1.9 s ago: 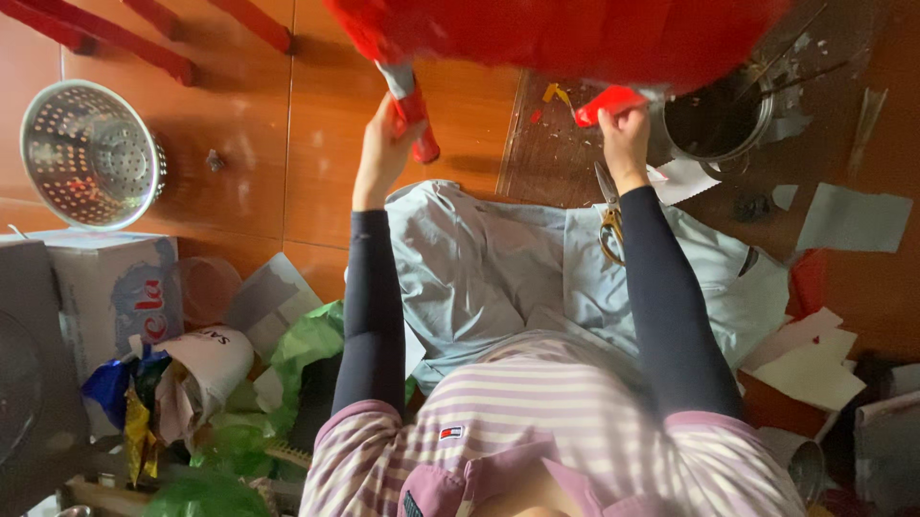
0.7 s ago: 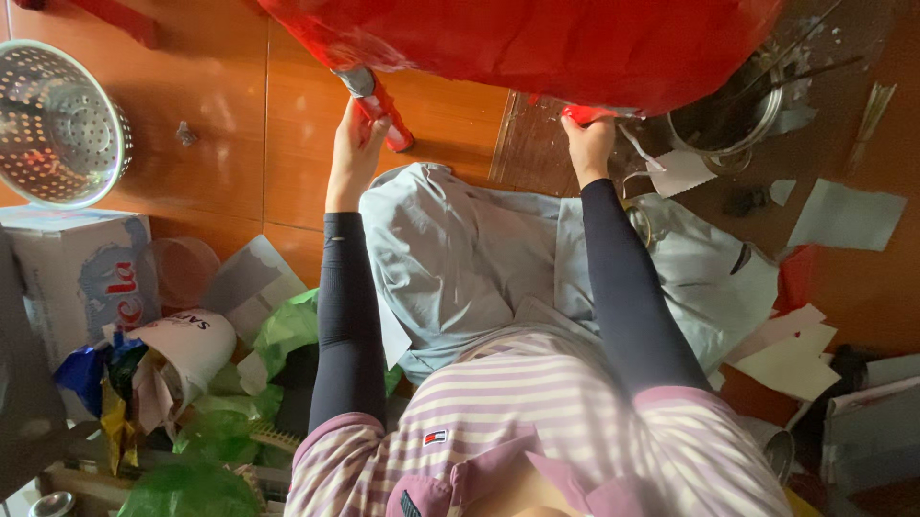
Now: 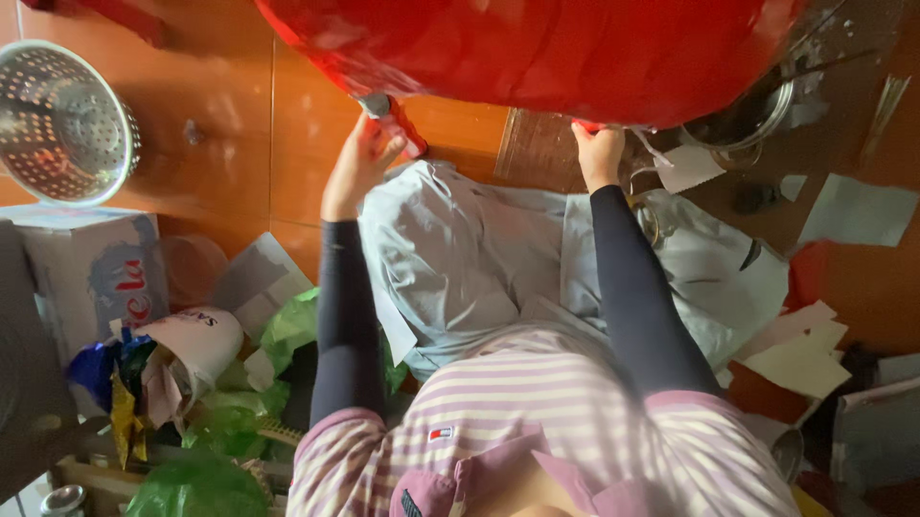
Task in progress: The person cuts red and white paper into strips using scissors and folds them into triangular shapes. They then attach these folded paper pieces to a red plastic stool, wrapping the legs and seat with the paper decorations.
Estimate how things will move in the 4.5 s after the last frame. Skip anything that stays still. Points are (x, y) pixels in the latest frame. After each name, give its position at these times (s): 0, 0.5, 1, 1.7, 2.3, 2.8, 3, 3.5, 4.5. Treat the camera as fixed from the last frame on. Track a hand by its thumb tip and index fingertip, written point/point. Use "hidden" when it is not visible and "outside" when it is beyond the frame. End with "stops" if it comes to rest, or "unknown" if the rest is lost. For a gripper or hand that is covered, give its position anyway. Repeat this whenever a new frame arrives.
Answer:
red paper-covered four-legged horse figure: (532, 52) (534, 36) (504, 52) (513, 48) (539, 29) (543, 8) outside outside outside
left hand: (407, 142)/(400, 111) outside outside outside (365, 113)/(364, 63) (402, 105)/(382, 90) (342, 87)/(318, 69) (350, 45)/(320, 24) (559, 276)/(545, 276)
right hand: (572, 122)/(582, 121) (541, 236)/(517, 197) outside outside (588, 187)/(586, 178) (570, 108)/(579, 111) (559, 129)/(566, 116) (536, 119)/(541, 94) (828, 306)/(822, 296)

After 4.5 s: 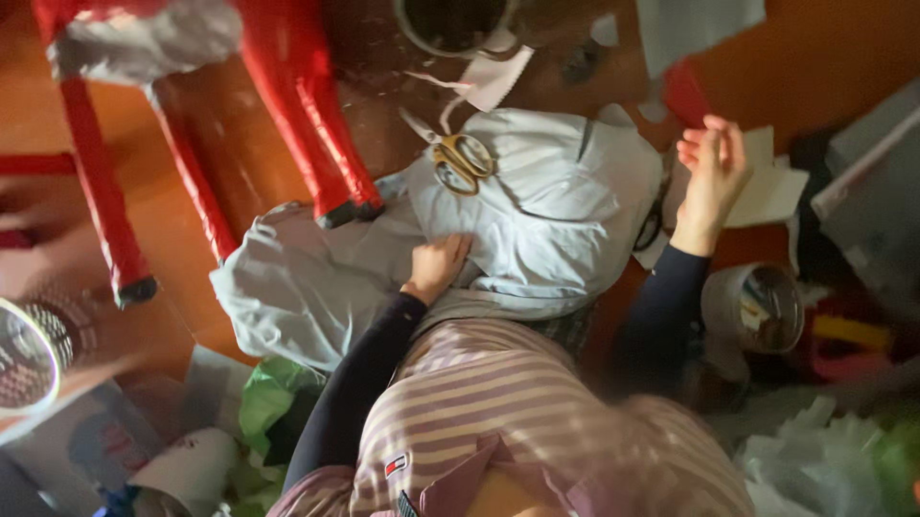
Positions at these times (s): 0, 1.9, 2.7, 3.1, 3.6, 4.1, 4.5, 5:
bunch of pointed red paper pieces: (686, 93) (686, 93) (686, 93) (726, 108) (700, 105) (515, 142) (428, 224) (367, 197)
small dark crumpled paper scrap: (579, 63) hidden (686, 85) (680, 91) hidden hidden hidden (417, 244)
left hand: (470, 244)/(461, 250) (477, 266)/(460, 278) (470, 268)/(455, 278) (472, 266)/(458, 277) (471, 267)/(456, 278) (437, 204)/(457, 212) (414, 206)/(431, 199) (391, 210)/(381, 192)

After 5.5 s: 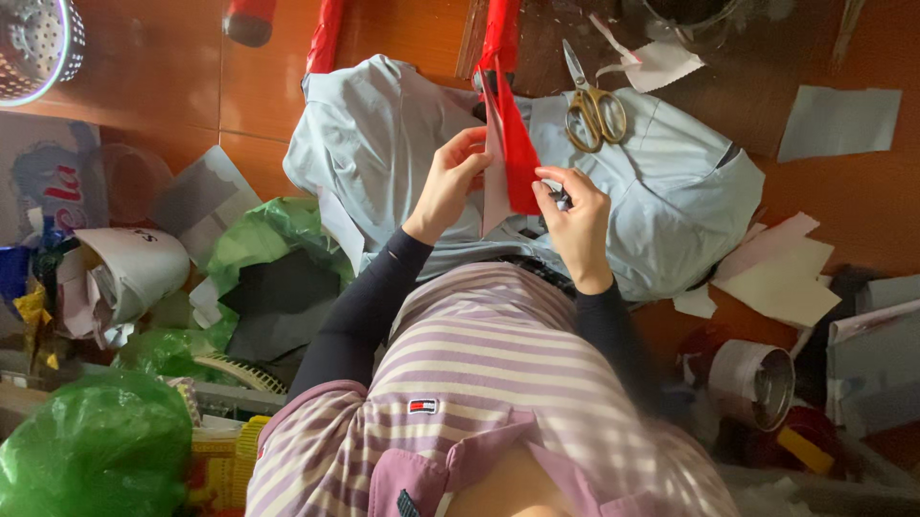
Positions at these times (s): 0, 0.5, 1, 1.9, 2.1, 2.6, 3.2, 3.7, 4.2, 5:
bunch of pointed red paper pieces: (507, 155) (517, 153) (513, 133) (334, 129) (356, 136) (469, 132) (528, 129) (533, 121) (526, 89) (493, 48)
long red triangular paper scrap: hidden hidden hidden (551, 174) (554, 179) (561, 190) (568, 203) (566, 202) (578, 230) (580, 237)
small dark crumpled paper scrap: (559, 197) (548, 192) (537, 188) (557, 190) (551, 187) (554, 184) (596, 172) (580, 185) (576, 180) (582, 177)
left hand: (488, 153)/(499, 132) (499, 161)/(516, 138) (505, 156)/(520, 132) (511, 163)/(523, 145) (510, 162)/(524, 146) (510, 163)/(526, 151) (502, 166)/(514, 148) (524, 157)/(523, 148) (524, 149)/(532, 146) (532, 152)/(530, 141)
right hand: (539, 184)/(541, 169) (521, 189)/(534, 155) (515, 187)/(534, 157) (528, 186)/(538, 185) (526, 185)/(537, 168) (533, 176)/(544, 158) (573, 167)/(579, 166) (560, 184)/(570, 178) (555, 172)/(559, 174) (564, 167)/(565, 166)

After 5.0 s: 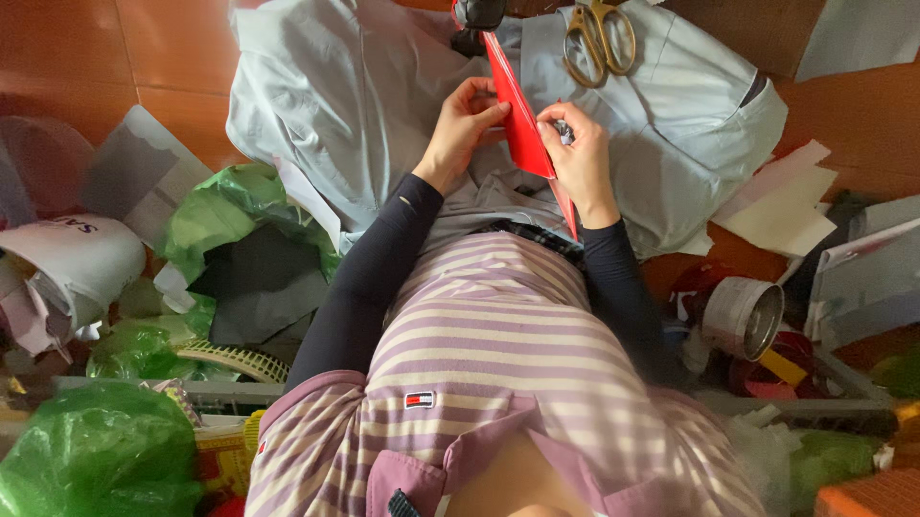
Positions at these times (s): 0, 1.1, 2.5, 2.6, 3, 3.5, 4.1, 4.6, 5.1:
bunch of pointed red paper pieces: (520, 118) (521, 118) (532, 173) (533, 173) (554, 155) (568, 132) (552, 150) (534, 143) (403, 133)
long red triangular paper scrap: (563, 201) (562, 194) (678, 259) (685, 263) stops
small dark crumpled paper scrap: (563, 132) (566, 125) (710, 225) (668, 196) (598, 149) (597, 151) (591, 135) (508, 135) (422, 135)
left hand: (504, 103)/(501, 89) (506, 105)/(507, 90) (522, 153)/(514, 151) (525, 157)/(514, 149) (538, 147)/(528, 117) (547, 131)/(556, 106) (548, 131)/(554, 127) (532, 123)/(540, 117) (401, 121)/(404, 93)
right hand: (542, 122)/(543, 120) (544, 118)/(544, 121) (694, 217)/(694, 218) (652, 189)/(653, 187) (577, 141)/(581, 140) (573, 147)/(573, 124) (576, 133)/(568, 116) (568, 101)/(545, 69) (506, 36)/outside

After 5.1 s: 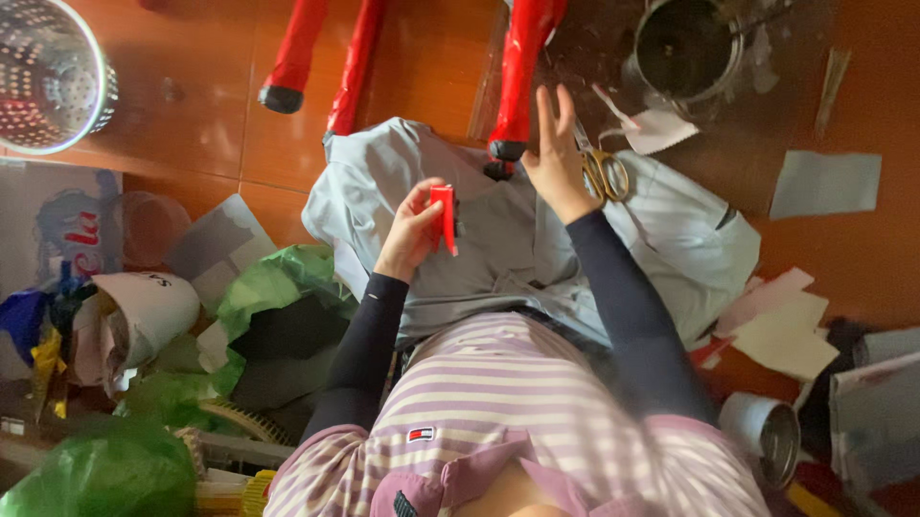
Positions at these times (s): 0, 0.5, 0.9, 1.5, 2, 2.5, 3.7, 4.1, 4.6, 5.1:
red paper-covered four-legged horse figure: (520, 57) outside (499, 79) (503, 75) (497, 79) (480, 78) (477, 93) (467, 94) (489, 66) (423, 37)
bunch of pointed red paper pieces: (443, 215) (423, 209) (462, 153) (512, 156) (514, 150) (513, 148) hidden hidden hidden hidden
small dark crumpled paper scrap: (457, 218) (433, 203) hidden hidden hidden hidden hidden hidden hidden hidden
left hand: (443, 206)/(447, 187) (412, 197)/(418, 178) (465, 130)/(470, 100) (519, 152)/(513, 115) (506, 117)/(502, 108) (501, 121)/(496, 110) (502, 138)/(507, 104) (513, 108)/(539, 66) (427, 144)/(416, 119) (443, 180)/(436, 155)
right hand: (527, 152)/(542, 92) (532, 60)/(561, 8) (629, 192)/(639, 157) (615, 207)/(636, 165) (605, 204)/(632, 163) (516, 178)/(522, 163) (557, 191)/(577, 145) (548, 192)/(571, 148) (571, 147)/(590, 112) (438, 80)/(422, 11)

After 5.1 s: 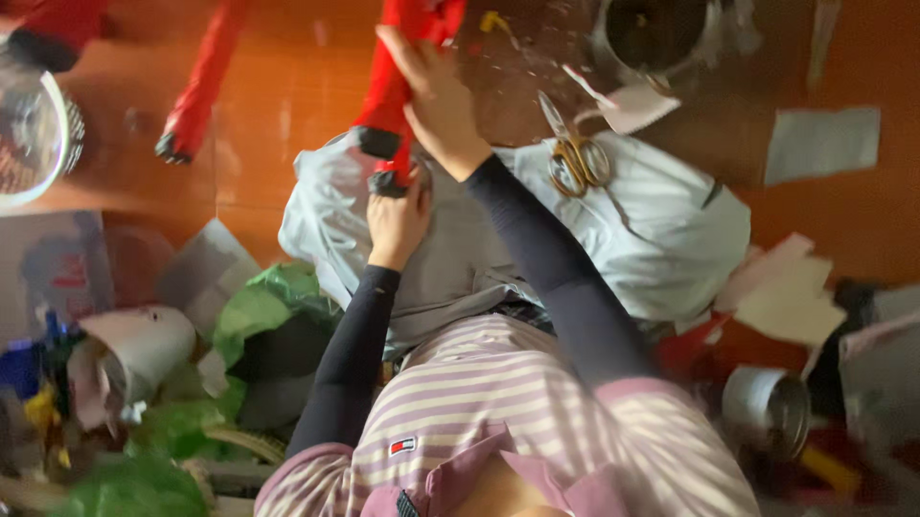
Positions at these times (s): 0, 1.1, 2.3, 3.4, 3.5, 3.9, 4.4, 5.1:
red paper-covered four-legged horse figure: (402, 43) outside stops
gold-handled scissors: (574, 155) (574, 155) (574, 155) (802, 122) (804, 142) hidden hidden (774, 160)
paper strip with pale pink back: (765, 269) (765, 269) (529, 176) (502, 114) (499, 113) (498, 117) (506, 114) (520, 114)
thin glue brush: (752, 12) (752, 12) (752, 12) (752, 12) (752, 12) (752, 12) (697, 86) (558, 141)
left hand: (426, 192)/(418, 166) (546, 280)/(554, 269) (554, 190)/(564, 161) (508, 143)/(511, 132) (507, 142)/(511, 127) (510, 147)/(509, 135) stops
right hand: (414, 94)/(391, 27) (648, 131)/(660, 120) (591, 180)/(582, 166) (792, 149)/(837, 109) (799, 157)/(832, 129) (799, 63)/(805, 35) (761, 115)/(761, 107) (590, 180)/(583, 164)

